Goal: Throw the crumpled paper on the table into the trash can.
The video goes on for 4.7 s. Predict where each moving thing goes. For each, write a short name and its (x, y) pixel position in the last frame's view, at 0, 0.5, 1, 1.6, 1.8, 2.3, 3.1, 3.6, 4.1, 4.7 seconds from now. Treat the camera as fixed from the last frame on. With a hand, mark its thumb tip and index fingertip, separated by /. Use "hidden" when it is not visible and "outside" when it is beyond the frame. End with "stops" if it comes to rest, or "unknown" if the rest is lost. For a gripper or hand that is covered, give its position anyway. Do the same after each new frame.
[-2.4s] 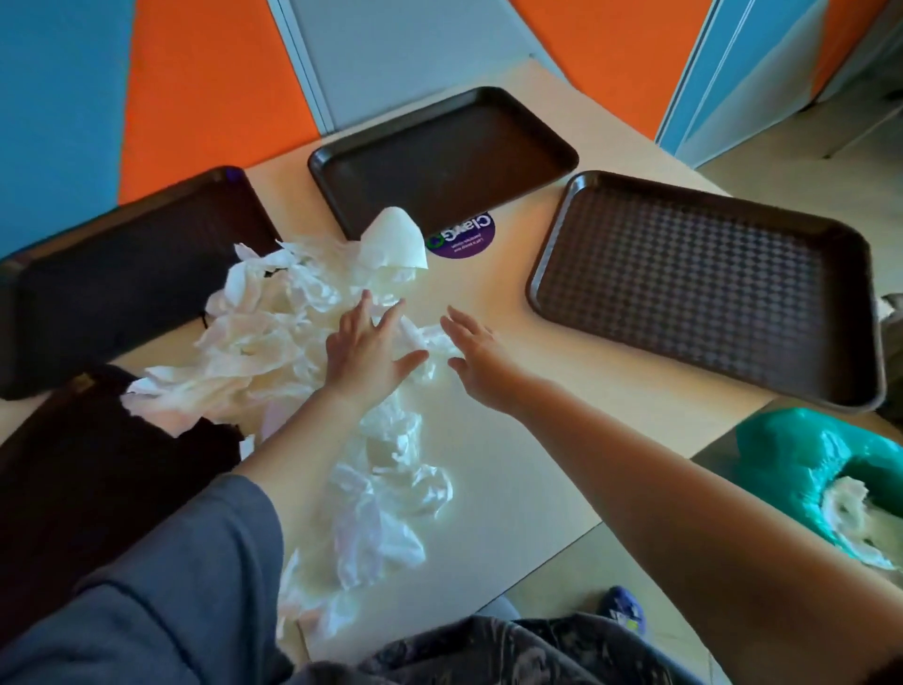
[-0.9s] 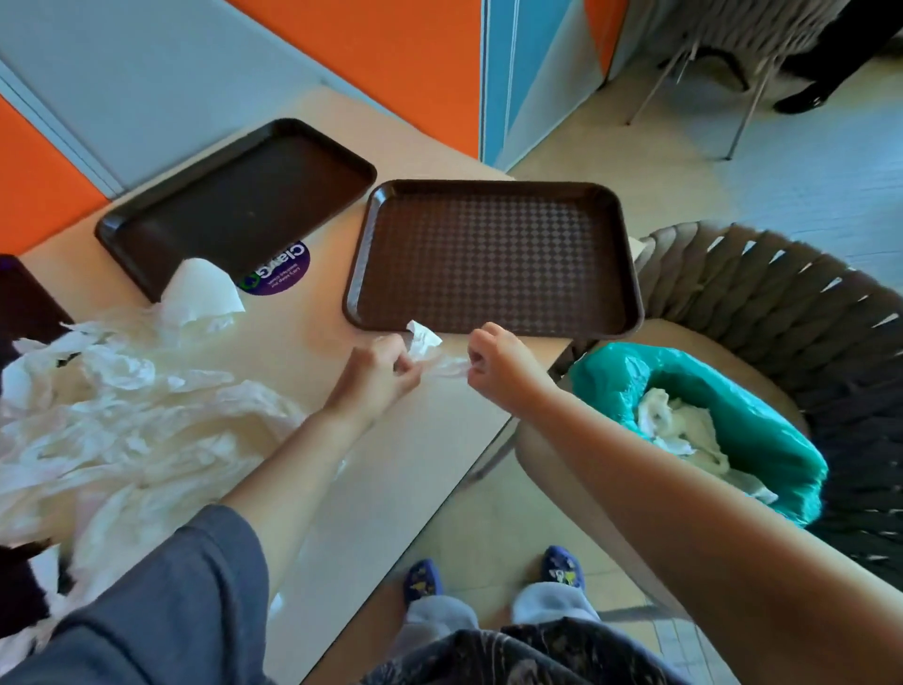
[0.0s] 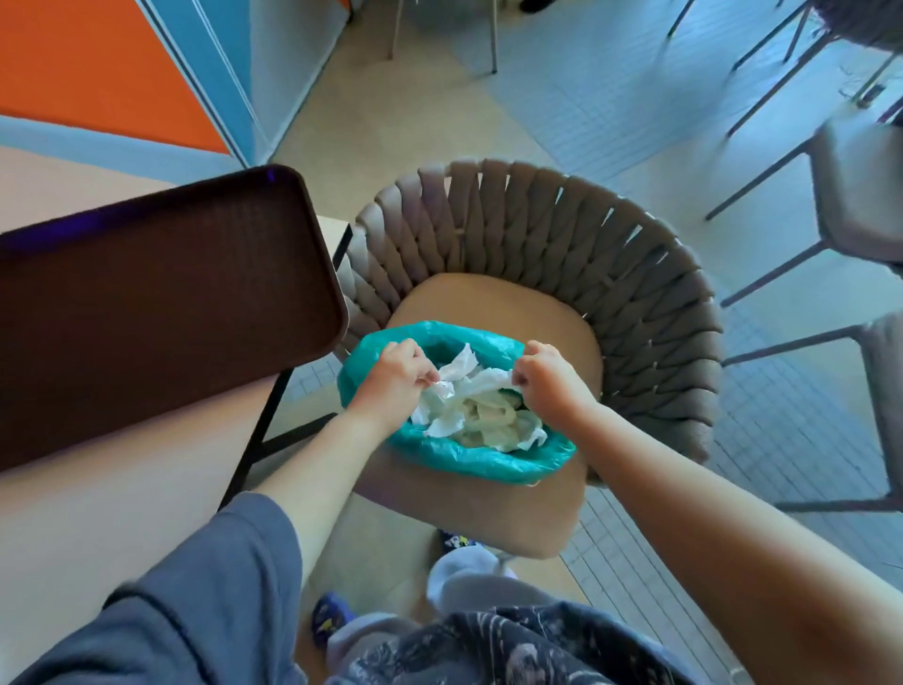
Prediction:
crumpled white tissue: (463, 379) (432, 409) hidden hidden hidden hidden hidden hidden hidden hidden
small white tissue scrap: hidden hidden outside outside outside outside (248, 464) (416, 381) hidden hidden
small white tissue scrap: hidden hidden outside outside outside (73, 591) (286, 478) (496, 403) hidden hidden
left hand: (423, 383)/(430, 379) (385, 394)/(400, 372) (59, 540)/(67, 508) outside outside outside (171, 483)/(200, 467) (404, 380)/(412, 353) (428, 424)/(434, 432) (418, 418)/(419, 386)
right hand: (531, 381)/(519, 384) (465, 373)/(459, 369) (112, 471)/(116, 452) outside outside (59, 604)/(50, 598) (280, 454)/(275, 442) (518, 397)/(505, 392) (499, 441)/(486, 439) (446, 412)/(439, 394)

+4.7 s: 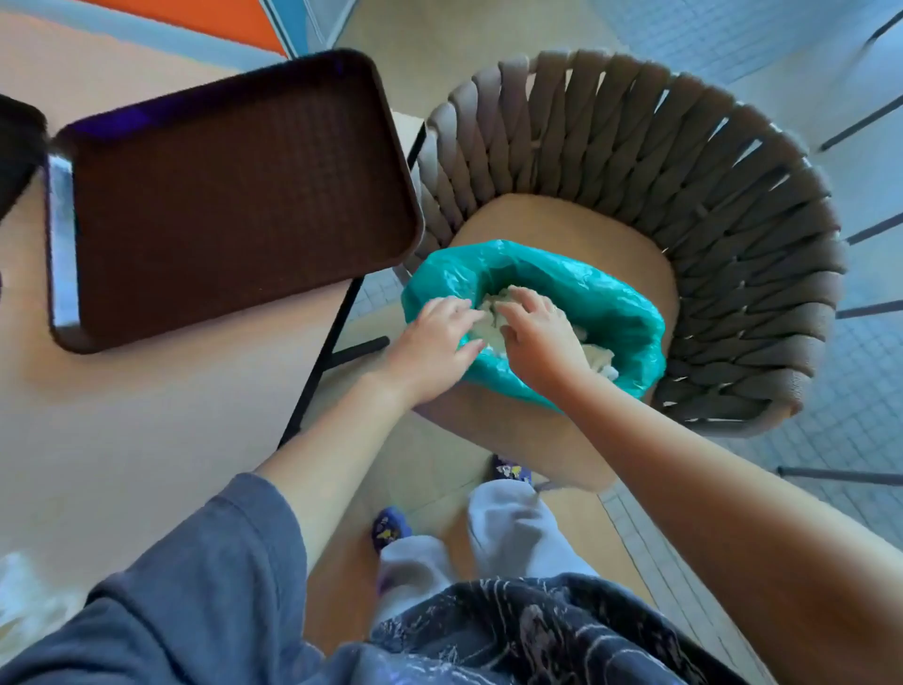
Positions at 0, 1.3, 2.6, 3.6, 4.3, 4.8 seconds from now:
twisted white tissue: hidden outside (27, 370) outside (364, 319) (540, 323)
crumpled white tissue wad: outside outside (124, 459) (129, 449) stops
left hand: (481, 336)/(482, 304) (2, 633)/outside (50, 350)/(53, 324) outside (296, 336)/(311, 333) (482, 312)/(489, 313)
right hand: (509, 333)/(502, 315) (86, 651)/(69, 643) (283, 359)/(266, 350) (152, 387)/(123, 397) (435, 313)/(419, 299) (594, 334)/(588, 338)

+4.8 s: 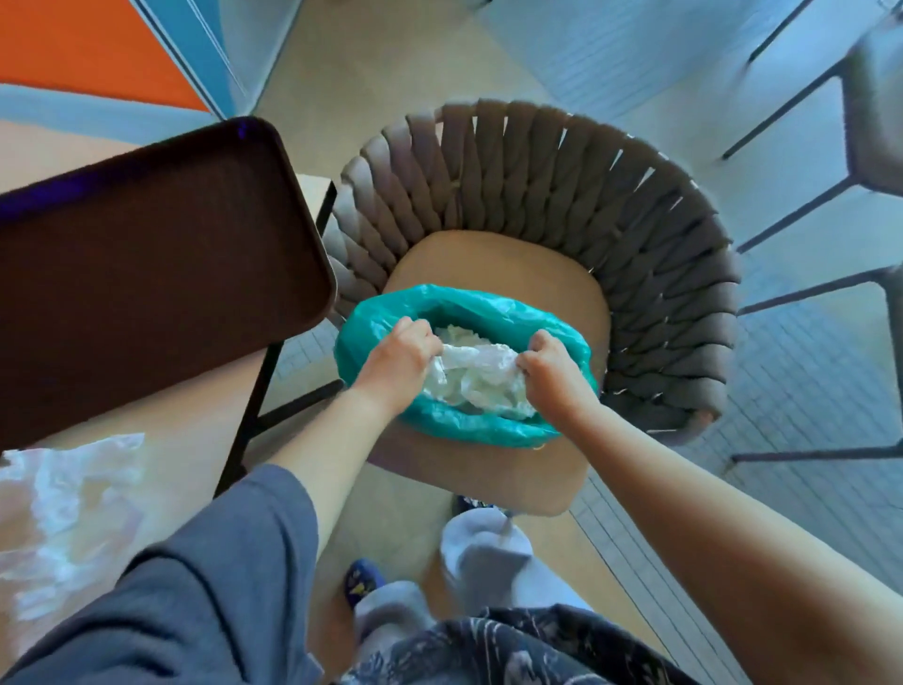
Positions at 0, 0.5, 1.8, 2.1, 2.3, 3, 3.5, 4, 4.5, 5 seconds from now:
crumpled white tissue wad: (39, 558) (39, 558) (82, 585) (18, 604) (31, 585) (327, 396) (465, 361) (470, 401) hidden hidden
thin white tissue scrap: (35, 600) (35, 600) (117, 605) (125, 625) (171, 576) (396, 382) (494, 387) (483, 404) hidden hidden
left hand: (420, 361)/(427, 363) (434, 367)/(438, 349) (4, 579)/(29, 548) outside outside (319, 427)/(317, 403) (441, 365)/(448, 364) (472, 385)/(467, 395) (296, 406)/(314, 383) outside
right hand: (529, 371)/(524, 376) (483, 356)/(495, 354) (132, 584)/(143, 578) (136, 567)/(161, 560) (209, 522)/(196, 528) (401, 406)/(398, 399) (505, 380)/(509, 381) (485, 383)/(497, 377) (348, 385)/(349, 368) (48, 525)/(5, 482)

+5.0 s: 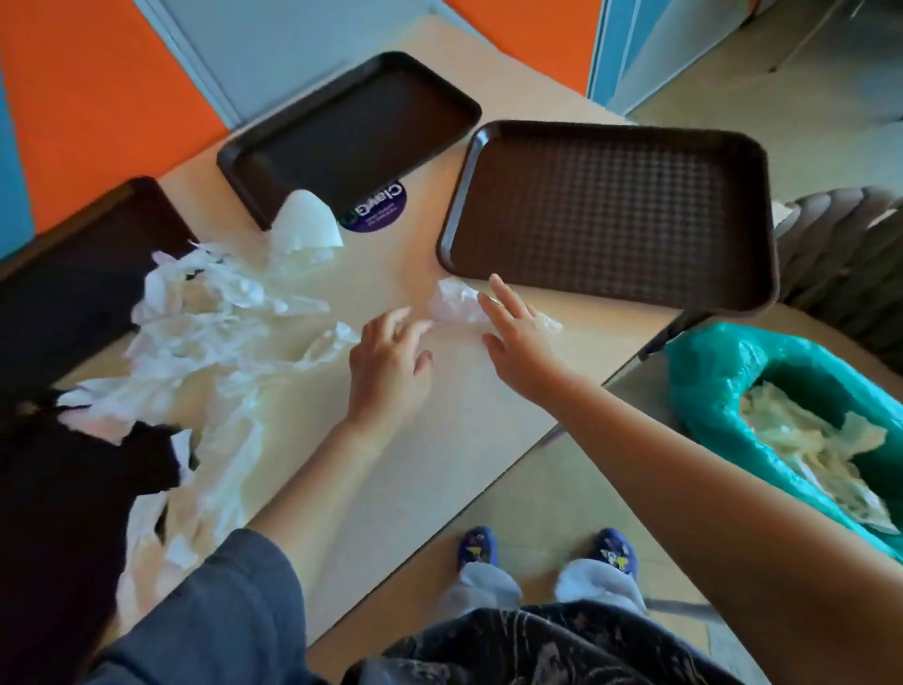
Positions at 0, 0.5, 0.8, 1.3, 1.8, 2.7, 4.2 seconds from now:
short white tissue strip: (477, 306) (477, 346) (485, 351) (581, 364) (775, 369) (842, 441) hidden
small twisted tissue scrap: (333, 340) (368, 336) (383, 334) (527, 342) (751, 353) (798, 420) hidden
narrow white tissue strip: (275, 369) (275, 369) (299, 339) (422, 324) (430, 338) (430, 338) (404, 328)
long white tissue piece: (233, 431) (233, 431) (233, 431) (233, 431) (233, 431) hidden (254, 430)
left hand: (422, 355)/(425, 327) (371, 370)/(361, 347) (435, 390)/(425, 392) (511, 383)/(520, 352) (741, 349)/(732, 344) (766, 406)/(797, 393) (265, 436)/(277, 414)
right hand: (490, 334)/(483, 292) (446, 367)/(458, 362) (493, 387)/(495, 390) (602, 382)/(579, 368) (808, 378)/(790, 368) (881, 426)/(853, 411) (409, 369)/(402, 353)

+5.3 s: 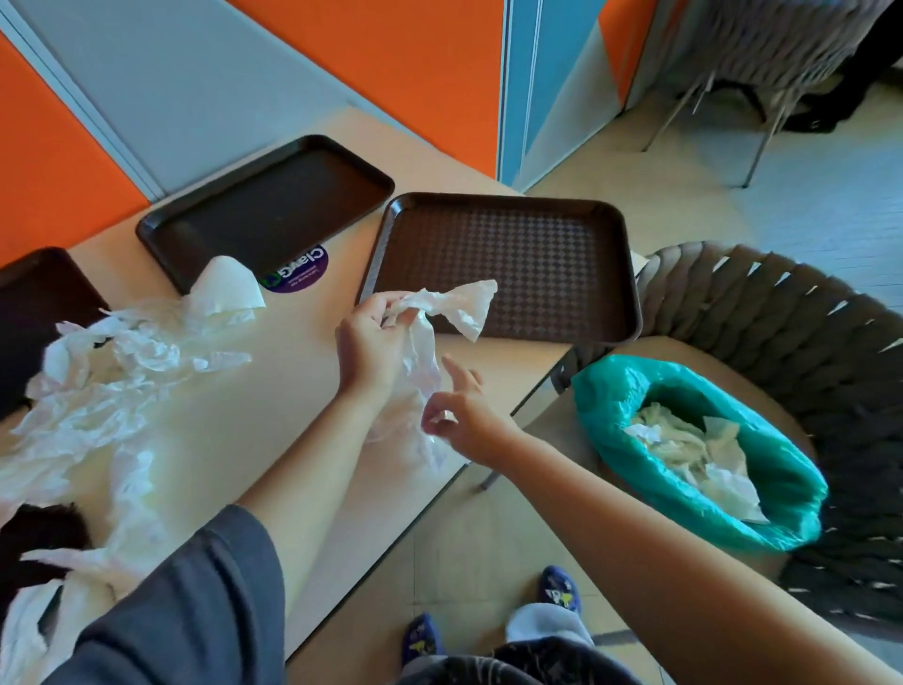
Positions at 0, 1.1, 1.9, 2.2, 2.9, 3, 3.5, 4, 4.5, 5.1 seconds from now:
long white tissue piece: (423, 325) (537, 398) (736, 430) (704, 453) (687, 416) (687, 416) hidden hidden hidden hidden
large white tissue strip: (63, 600) (63, 600) (63, 600) (63, 600) (63, 600) (63, 600) (63, 600) (63, 600) (80, 650) (87, 644)
left hand: (411, 306)/(412, 293) (489, 418)/(495, 416) (693, 438)/(679, 425) (674, 450)/(653, 456) (665, 433)/(674, 410) (647, 428)/(659, 400) (394, 479)/(393, 433) (116, 651)/(101, 612) outside outside
right hand: (429, 424)/(427, 425) (564, 402)/(553, 397) (749, 463)/(736, 454) (687, 466)/(683, 460) (687, 435)/(689, 421) (666, 425)/(672, 408) (410, 449)/(417, 415) (140, 600)/(126, 557) outside/(57, 664) (198, 610)/(150, 628)

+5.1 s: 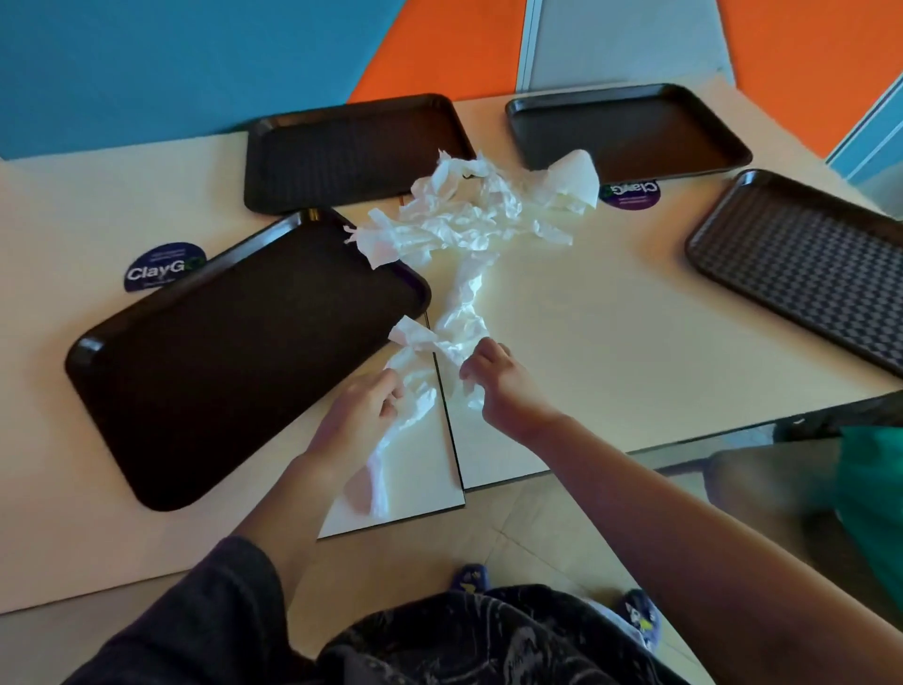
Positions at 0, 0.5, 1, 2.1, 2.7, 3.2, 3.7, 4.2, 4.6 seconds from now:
large white tissue strip: (420, 370) (431, 383) (523, 398) outside outside outside outside hidden hidden
left hand: (386, 404)/(395, 404) (414, 437)/(422, 400) (476, 397)/(496, 384) outside outside outside (723, 341)/(725, 320) (451, 292)/(450, 269) (442, 259)/(448, 228)
right hand: (502, 395)/(468, 385) (508, 416)/(461, 378) (596, 415)/(566, 399) outside outside outside (783, 338)/(785, 328) (494, 319)/(509, 273) (472, 326)/(466, 299)

